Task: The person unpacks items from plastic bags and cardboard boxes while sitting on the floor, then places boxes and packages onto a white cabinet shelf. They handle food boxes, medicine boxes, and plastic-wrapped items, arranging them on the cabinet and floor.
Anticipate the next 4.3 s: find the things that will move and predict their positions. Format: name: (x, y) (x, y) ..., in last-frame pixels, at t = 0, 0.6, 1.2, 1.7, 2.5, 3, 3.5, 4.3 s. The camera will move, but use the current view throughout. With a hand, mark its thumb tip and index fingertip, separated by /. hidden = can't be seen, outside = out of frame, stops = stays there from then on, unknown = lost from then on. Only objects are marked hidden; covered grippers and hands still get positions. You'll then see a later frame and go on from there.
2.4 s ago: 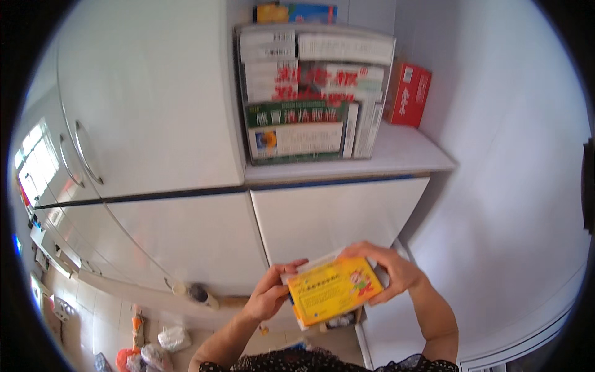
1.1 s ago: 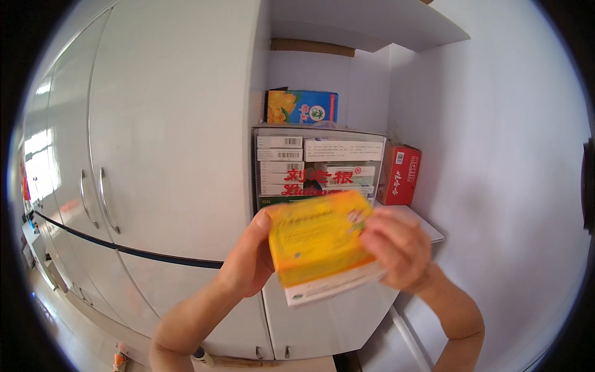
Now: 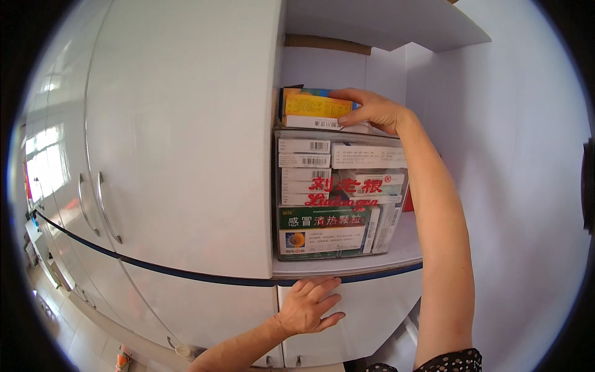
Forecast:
left hand: (341, 314)/(335, 300) (336, 314)/(333, 301) (327, 335)/(327, 315) outside outside outside outside outside
right hand: (339, 122)/(330, 94) (372, 82)/(374, 72) (408, 263)/(412, 250) (430, 251)/(431, 235) (435, 247)/(439, 230) unknown

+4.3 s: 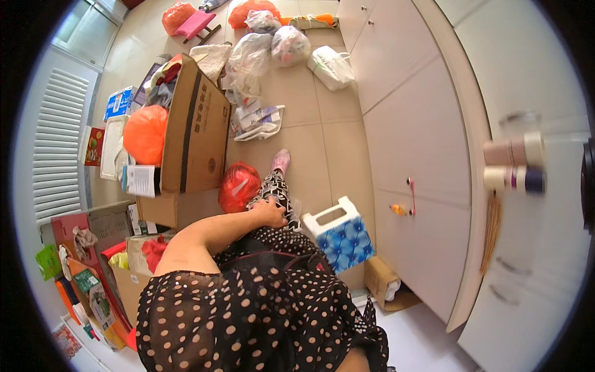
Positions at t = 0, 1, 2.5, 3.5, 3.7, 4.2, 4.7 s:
white filled plastic bag: (331, 68) (331, 68) (331, 74) (290, 60) (283, 51) (305, 58) (330, 68)
left hand: (286, 223)/(284, 210) (303, 107)/(301, 102) (337, 75)/(340, 74) (286, 57)/(284, 59) (300, 46)/(298, 47) (334, 48)/(334, 50) (321, 48)/(321, 50)
right hand: (329, 307)/(332, 303) (381, 131)/(381, 132) (328, 115)/(329, 108) (320, 96)/(331, 98) (323, 91)/(330, 99) (280, 159)/(276, 165) (239, 172)/(233, 170)

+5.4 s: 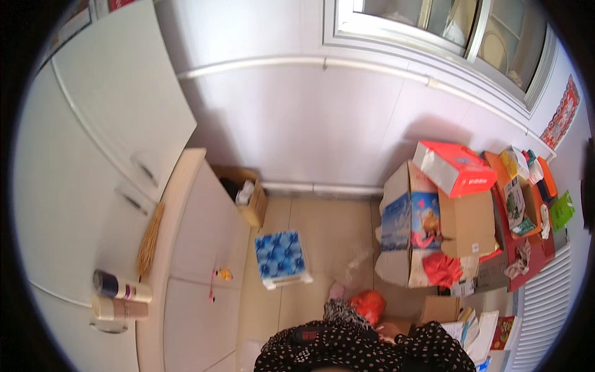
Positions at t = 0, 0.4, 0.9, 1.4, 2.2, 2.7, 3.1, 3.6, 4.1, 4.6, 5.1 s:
white filled plastic bag: (249, 356) (263, 341) (280, 321) (283, 299) (226, 193) (186, 119) (207, 12) outside outside stops
left hand: (263, 349)/(262, 347) (277, 341)/(275, 339) (281, 341)/(281, 344) (279, 316)/(278, 321) (199, 220)/(203, 221) (182, 99)/(180, 100) outside (132, 6)/outside (129, 23)/(124, 10) stops
right hand: (380, 329)/(379, 332) (386, 278)/(385, 276) (370, 248)/(369, 245) (350, 215)/(350, 213) (274, 186)/(252, 190) (256, 157)/(230, 134) (227, 60)/(236, 42) outside outside outside outside

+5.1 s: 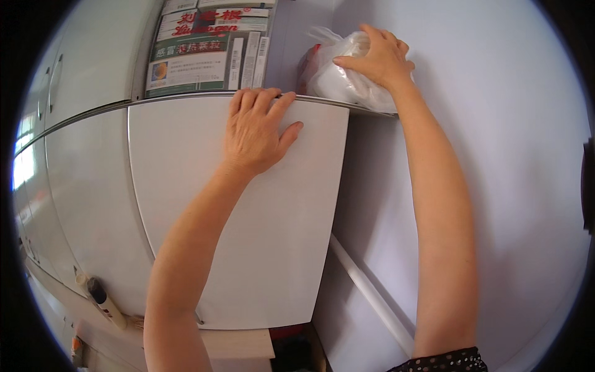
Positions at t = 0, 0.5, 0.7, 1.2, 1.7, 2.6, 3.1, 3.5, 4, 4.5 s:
white filled plastic bag: (355, 73) (335, 70) (333, 70) (319, 63) (319, 61) (301, 57) (312, 61) (300, 58) (310, 62) (314, 57)
left hand: (292, 124)/(291, 94) (296, 122)/(293, 97) (297, 120)/(294, 95) (289, 119)/(288, 90) (290, 79)/(269, 36) (272, 78)/(272, 46) (292, 79)/(292, 51) (287, 75)/(279, 49) (282, 68)/(268, 43) (261, 54)/(245, 36)
right hand: (343, 61)/(366, 32) (366, 82)/(382, 71) (340, 63)/(350, 49) (320, 43)/(340, 41) (324, 40)/(342, 30) (308, 49)/(316, 44) (319, 42)/(325, 40) (323, 47)/(322, 50) (340, 60)/(340, 55) (345, 69)/(358, 48)

